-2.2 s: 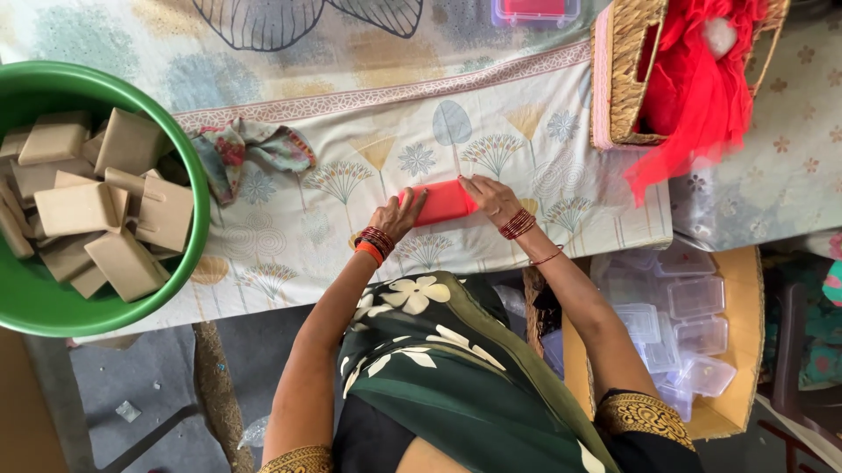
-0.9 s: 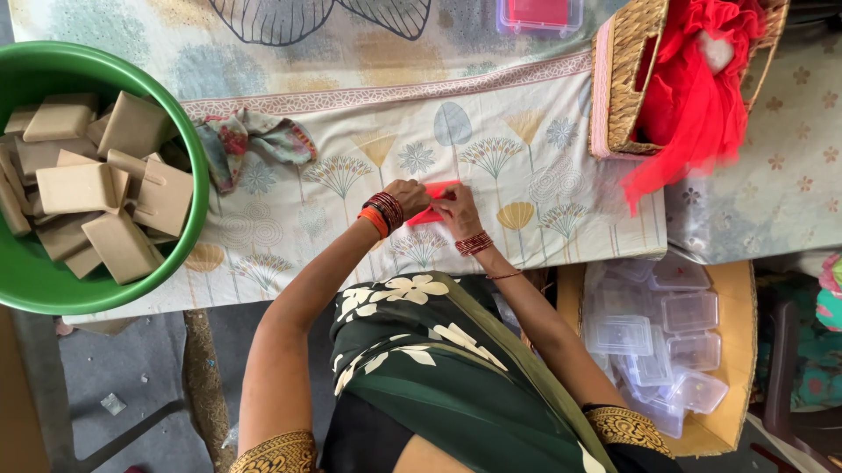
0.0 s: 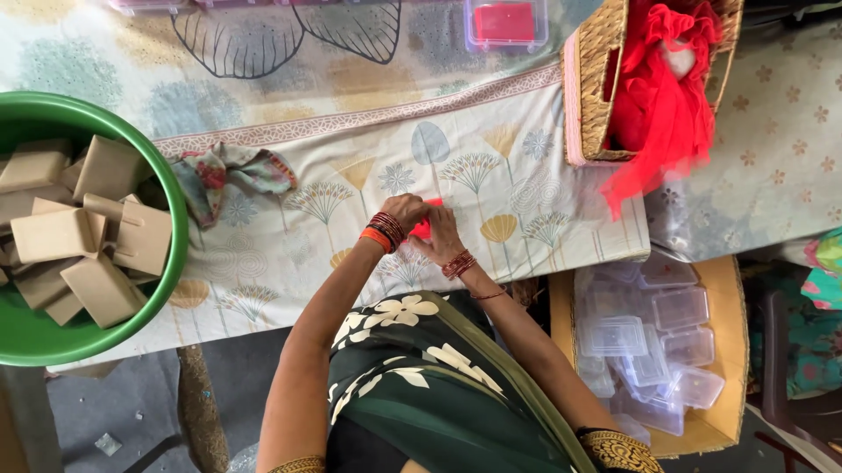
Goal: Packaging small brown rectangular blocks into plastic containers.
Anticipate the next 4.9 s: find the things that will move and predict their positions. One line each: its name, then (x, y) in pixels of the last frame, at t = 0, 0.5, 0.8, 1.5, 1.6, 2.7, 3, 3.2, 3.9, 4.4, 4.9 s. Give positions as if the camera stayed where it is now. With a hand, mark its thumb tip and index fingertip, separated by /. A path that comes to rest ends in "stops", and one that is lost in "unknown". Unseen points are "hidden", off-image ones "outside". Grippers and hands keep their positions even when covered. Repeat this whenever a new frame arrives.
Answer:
block wrapped in red fabric: (424, 219) (411, 221) (423, 217) (446, 217) (433, 211) (416, 224) (412, 229) (419, 231) (437, 199) (375, 257) (381, 264)
clear plastic container: (613, 336) (613, 336) (613, 336) (613, 336) (613, 336) (613, 336) (619, 318) (639, 335) (615, 245) (553, 222) (508, 223)
left hand: (422, 214)/(424, 215) (399, 221)/(392, 205) (425, 254)/(415, 204) (427, 232)/(434, 200) (424, 233)/(436, 199) (426, 246)/(408, 204) (423, 248)/(407, 208) (429, 252)/(417, 213) (449, 217)/(432, 183) (355, 246)/(382, 238) (378, 268)/(389, 238)
right hand: (406, 238)/(421, 208) (422, 219)/(424, 214) (422, 215)/(425, 209) (436, 229)/(437, 205) (447, 234)/(461, 213) (603, 329)/(607, 355) (608, 327)/(616, 351) (635, 330)/(631, 353) (620, 257)/(606, 245) (543, 236)/(544, 220) (510, 256)/(514, 230)

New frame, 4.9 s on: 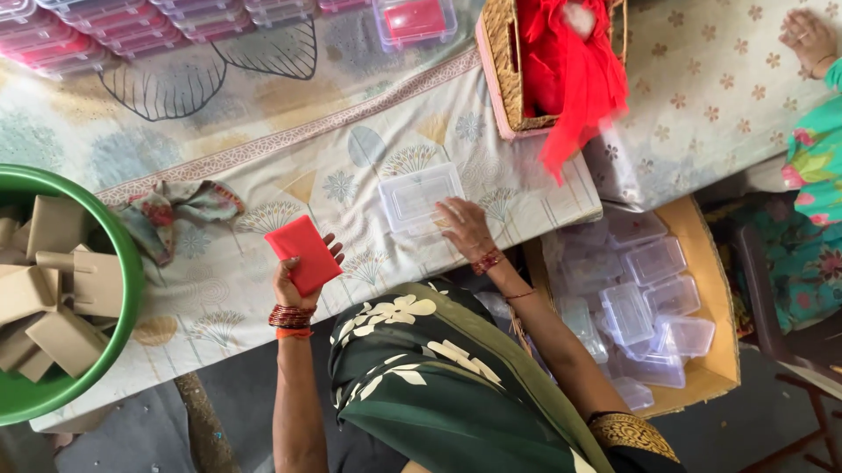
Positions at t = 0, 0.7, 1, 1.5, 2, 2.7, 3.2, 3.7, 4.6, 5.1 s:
block wrapped in red fabric: (304, 255) (318, 236) (326, 231) (422, 212) (427, 195) (417, 203) (417, 203) (417, 203) (423, 203) (423, 222)
clear plastic container: (421, 198) (425, 198) (420, 195) (419, 194) (418, 185) (418, 199) (419, 206) (416, 200) (423, 201) (424, 220)
left hand: (296, 257)/(313, 232) (309, 242)/(310, 238) (318, 236)/(317, 220) (407, 217)/(416, 200) (418, 195)/(428, 181) (398, 260)/(422, 243) (382, 248)/(382, 227) (395, 246)/(373, 204) (399, 244)/(377, 204) (385, 224)/(367, 205)
right hand: (442, 234)/(435, 206) (459, 223)/(457, 219) (455, 214)/(457, 209) (448, 173)/(449, 162) (447, 176)/(451, 168) (450, 211)/(452, 204) (442, 228)/(447, 217) (441, 219)/(439, 212) (434, 233)/(446, 212) (450, 221)/(462, 215)

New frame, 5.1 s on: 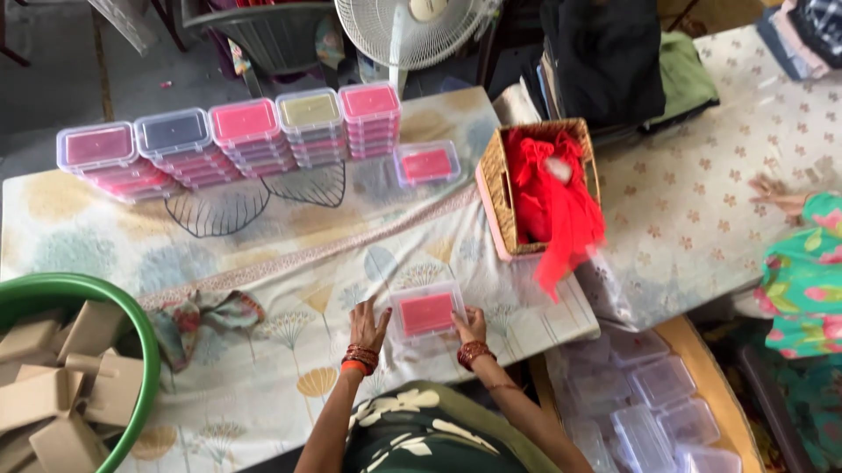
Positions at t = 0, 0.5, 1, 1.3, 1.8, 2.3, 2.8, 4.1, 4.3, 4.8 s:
block wrapped in red fabric: (426, 313) (435, 273) (445, 185) (437, 186) (432, 190) (430, 177) (410, 159) stops
clear plastic container: (428, 311) (437, 271) (446, 183) (439, 183) (435, 187) (433, 174) (413, 156) stops
left hand: (393, 310)/(377, 293) (376, 300)/(343, 286) (380, 311)/(349, 296) (379, 310)/(346, 294) (378, 312)/(345, 298) (379, 312)/(345, 296) (376, 312)/(343, 295) (375, 314)/(341, 299) (370, 310)/(335, 298) (388, 342)/(387, 312)
right hand: (452, 311)/(462, 307) (466, 272)/(475, 268) (475, 184)/(481, 183) (469, 180)/(472, 181) (471, 198)/(473, 205) (459, 182)/(470, 191) (456, 201)/(454, 171) (443, 199)/(443, 170) (451, 100)/(484, 61) (459, 294)/(451, 266)

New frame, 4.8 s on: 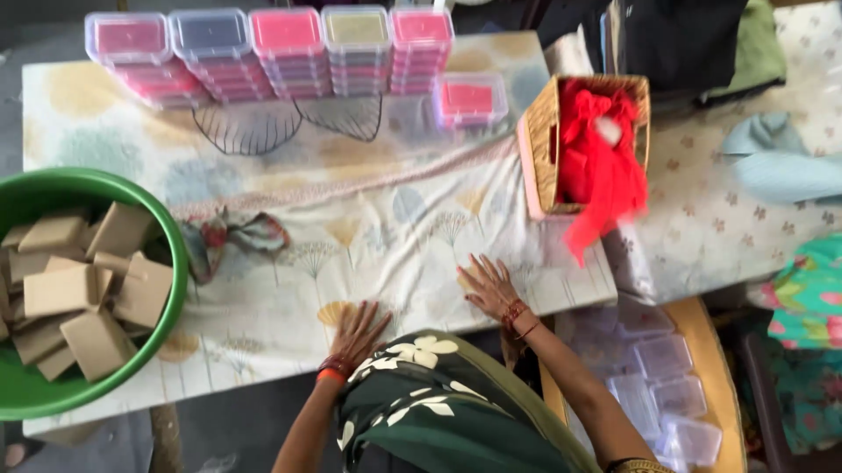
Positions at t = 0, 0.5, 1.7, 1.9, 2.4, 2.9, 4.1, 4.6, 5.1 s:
multicolored patterned rag: (230, 236) (230, 236) (230, 236) (230, 236) (230, 236) (230, 236) (313, 313) (397, 318) (401, 333)
brown rectangular block: (61, 290) (61, 290) (61, 290) (61, 290) (61, 290) (61, 290) (61, 290) (24, 327) (26, 343)
left hand: (386, 342)/(387, 310) (302, 413)/(298, 420) (280, 407)/(279, 410) (258, 415)/(263, 415) (260, 424)/(253, 427) (242, 373)/(263, 357) (384, 331)/(390, 304) (128, 318)/(109, 276) (120, 335)/(86, 308)
right hand: (464, 296)/(458, 266) (489, 343)/(499, 325) (516, 328)/(514, 327) (574, 325)/(554, 319) (573, 331)/(567, 331) (506, 306)/(474, 304) (379, 339)/(377, 322) (469, 304)/(451, 306) (452, 312)/(433, 316)

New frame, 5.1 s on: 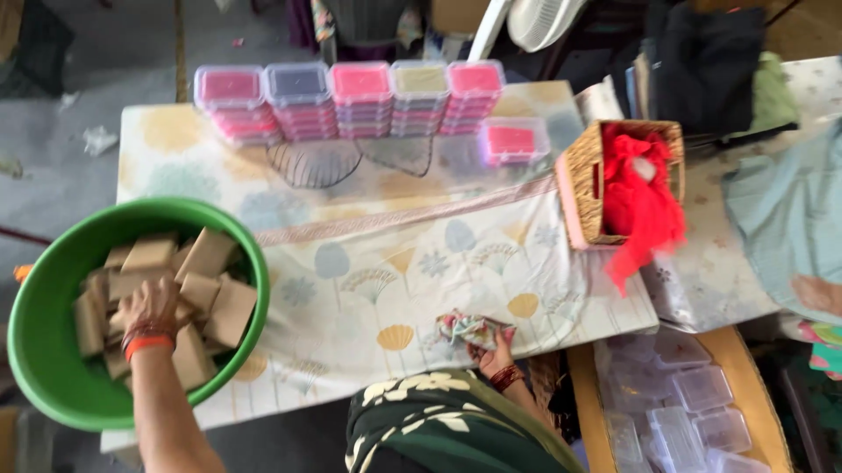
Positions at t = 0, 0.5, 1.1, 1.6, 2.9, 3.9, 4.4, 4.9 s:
multicolored patterned rag: (471, 331) (704, 259) (473, 327) (474, 311) (471, 261) (450, 284) stops
brown rectangular block: (147, 305) (165, 291) (428, 290) (446, 317) (460, 306) (439, 265) (450, 252) (451, 254)
flat brown block with slits: hidden hidden (415, 300) (412, 283) stops
left hand: (196, 316)/(170, 287) (181, 287)/(123, 295) (424, 289)/(396, 266) (432, 279)/(431, 278) (439, 270)/(461, 266) (419, 262)/(443, 256) (424, 265)/(442, 257) (424, 271)/(443, 266)
right hand: (500, 324)/(479, 328) (704, 291)/(708, 257) (488, 323)/(479, 317) (484, 318)/(478, 296) (485, 261)/(485, 252) (439, 312)/(441, 279) (437, 300)/(435, 273) (455, 261)/(453, 241)

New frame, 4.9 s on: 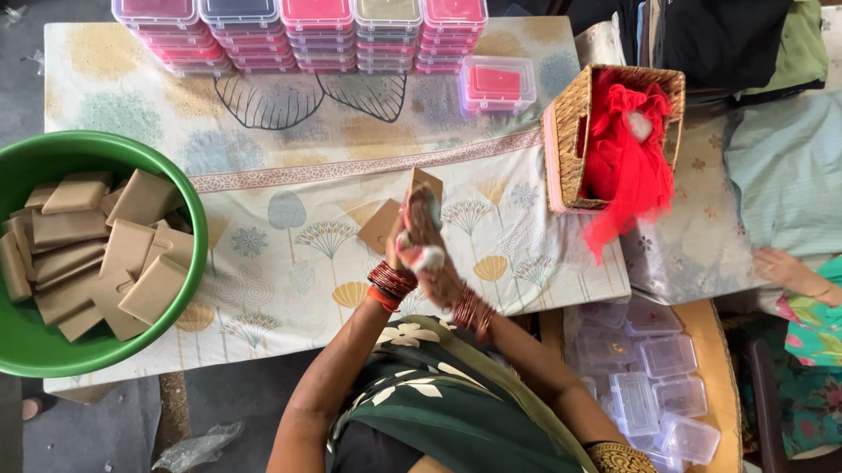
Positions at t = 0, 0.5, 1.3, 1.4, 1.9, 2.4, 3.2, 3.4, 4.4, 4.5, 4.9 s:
multicolored patterned rag: (424, 234) (423, 238) (440, 191) (425, 231) (433, 213) (450, 188) (412, 235) (400, 267) (421, 243) (442, 218) (438, 228)
brown rectangular block: (425, 194) (416, 200) (421, 212) (411, 196) (418, 214) (420, 233) (402, 251) (389, 250) (403, 253) (423, 264) (419, 261)
left hand: (402, 211)/(424, 206) (401, 213)/(415, 199) (406, 209)/(414, 184) (394, 206)/(404, 184) (401, 217)/(416, 202) (406, 228)/(416, 217) (392, 230)/(410, 221) (383, 235)/(405, 232) (404, 230)/(419, 219) (412, 229)/(436, 225) (411, 234)/(433, 230)
right hand: (434, 201)/(433, 179) (413, 228)/(421, 194) (425, 213)/(425, 177) (414, 234)/(418, 195) (416, 235)/(418, 191) (449, 179)/(452, 170) (399, 256)/(397, 228) (392, 266)/(392, 235) (419, 250)/(421, 214) (426, 237)/(432, 202) (423, 234)/(431, 204)

